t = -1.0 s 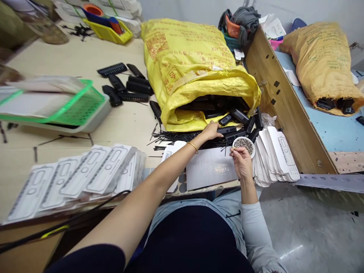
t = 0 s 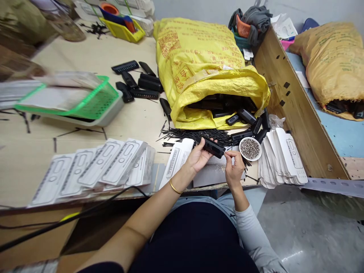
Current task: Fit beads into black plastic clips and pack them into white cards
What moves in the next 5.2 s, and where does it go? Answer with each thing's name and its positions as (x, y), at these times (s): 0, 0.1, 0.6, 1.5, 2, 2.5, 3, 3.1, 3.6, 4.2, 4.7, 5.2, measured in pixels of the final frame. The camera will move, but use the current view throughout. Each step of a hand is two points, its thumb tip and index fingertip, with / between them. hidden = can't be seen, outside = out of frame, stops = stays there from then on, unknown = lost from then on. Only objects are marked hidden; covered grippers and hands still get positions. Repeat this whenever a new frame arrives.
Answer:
black plastic clip: (213, 148) (213, 148) (209, 148) (204, 135) (204, 135) (204, 135) (204, 135) (204, 135) (207, 136) (206, 143) hidden hidden
white printed card box: (173, 162) (173, 162) (173, 162) (172, 166) (190, 170) (197, 174) (199, 173) (198, 175) (187, 152) (187, 155) (189, 151) (199, 150)
left hand: (205, 137)/(210, 138) (205, 137)/(210, 138) (202, 138)/(204, 136) (180, 164)/(169, 143) (201, 158)/(200, 143) (209, 152)/(201, 142) (210, 156)/(198, 137) (209, 155)/(197, 138) (202, 163)/(193, 146) (193, 160)/(192, 144) (197, 158)/(191, 139) (205, 155)/(200, 136)
right hand: (228, 155)/(226, 156) (228, 155)/(225, 156) (224, 159)/(222, 158) (186, 153)/(187, 147) (212, 143)/(214, 142) (213, 146)/(216, 138) (213, 145)/(211, 146) (214, 148)/(211, 149) (211, 144)/(213, 138) (223, 143)/(219, 139) (217, 142)/(216, 141) (223, 139)/(222, 140)

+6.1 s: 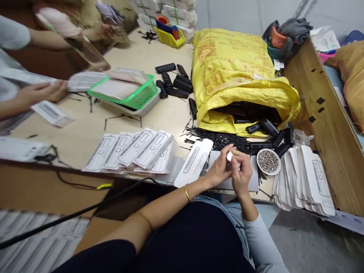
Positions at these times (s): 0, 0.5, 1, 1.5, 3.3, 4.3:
white printed card box: (229, 159) (227, 161) (159, 157) (162, 155) stops
black plastic clip: (261, 146) (261, 146) (261, 146) (261, 146) (217, 146) (219, 151)
left hand: (238, 167)/(231, 144) (230, 168)/(227, 147) (159, 144)/(156, 130) (210, 141)/(212, 132) (218, 148)/(212, 142) (221, 146)/(218, 143)
right hand: (233, 159)/(233, 155) (233, 168)/(232, 156) (249, 162)/(247, 158) (261, 163)/(260, 160) (239, 162)/(238, 168) (263, 162)/(263, 164)

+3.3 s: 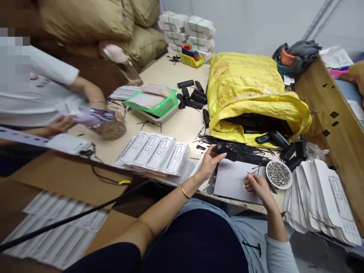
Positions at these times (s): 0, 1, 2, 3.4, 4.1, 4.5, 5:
black plastic clip: (226, 152) (228, 158) (229, 154) (246, 148) stops
white printed card box: (198, 166) (198, 166) (198, 166) (207, 164) (227, 176) (234, 184) (227, 185)
left hand: (227, 154)/(222, 148) (230, 152)/(228, 150) (226, 149)/(231, 145) (209, 171)/(206, 153) (230, 164)/(239, 160) (241, 169)/(238, 157) (241, 169)/(231, 151)
right hand: (248, 171)/(247, 177) (273, 174)/(273, 176) (247, 167)/(245, 168) (217, 160)/(217, 154) (246, 157)/(246, 157) (245, 161)/(243, 159) (245, 162)/(241, 164)

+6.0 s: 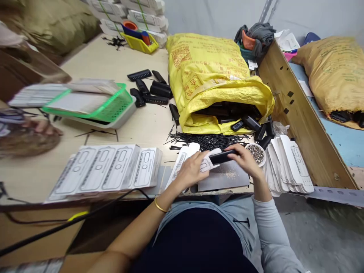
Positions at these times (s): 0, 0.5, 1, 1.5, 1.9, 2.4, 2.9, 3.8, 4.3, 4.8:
white printed card box: (206, 163) (208, 158) (216, 157) (216, 162) (210, 163) (137, 165) stops
black plastic clip: hidden hidden hidden hidden hidden hidden (215, 120) (207, 146) (209, 149) (211, 149)
left hand: (206, 170)/(209, 151) (211, 164)/(209, 144) (221, 164)/(220, 147) (228, 170)/(216, 145) (211, 166)/(204, 149) (215, 137)/(216, 128) (212, 125)/(213, 117) (208, 142)/(213, 141) (210, 145)/(215, 143) (215, 146)/(214, 143)
right hand: (227, 155)/(224, 152) (227, 145)/(226, 147) (226, 149)/(228, 143) (224, 157)/(221, 153) (223, 167)/(221, 154) (252, 158)/(251, 158) (252, 152)/(254, 152) (228, 159)/(227, 158) (227, 159)/(226, 159) (227, 162)/(226, 162)

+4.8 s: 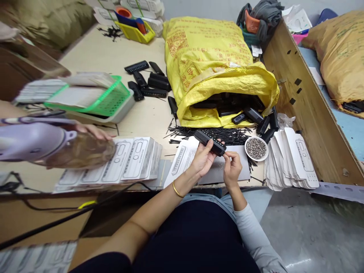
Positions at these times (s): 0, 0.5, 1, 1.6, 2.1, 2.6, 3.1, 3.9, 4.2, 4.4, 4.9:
black plastic clip: (210, 142) (214, 142) (203, 153) hidden hidden hidden (234, 141) hidden hidden hidden hidden
white printed card box: (179, 161) (179, 161) (178, 161) (204, 169) (209, 174) (195, 155) (197, 148) (208, 146) (214, 147) stops
left hand: (213, 139)/(213, 136) (218, 146)/(215, 140) (188, 157)/(178, 139) (213, 150)/(211, 138) (220, 156)/(207, 135) (206, 164)/(196, 143) (202, 155)/(198, 138) (214, 152)/(210, 134) (216, 153)/(216, 134) (218, 155)/(215, 133) (222, 158)/(216, 141)
right hand: (227, 156)/(226, 156) (227, 145)/(225, 144) (194, 145)/(196, 143) (218, 141)/(213, 142) (221, 141)/(219, 144) (204, 150)/(200, 150) (229, 139)/(231, 123) (230, 137)/(227, 138) (231, 145)/(220, 145) (229, 145)/(226, 135) (233, 144)/(230, 139)

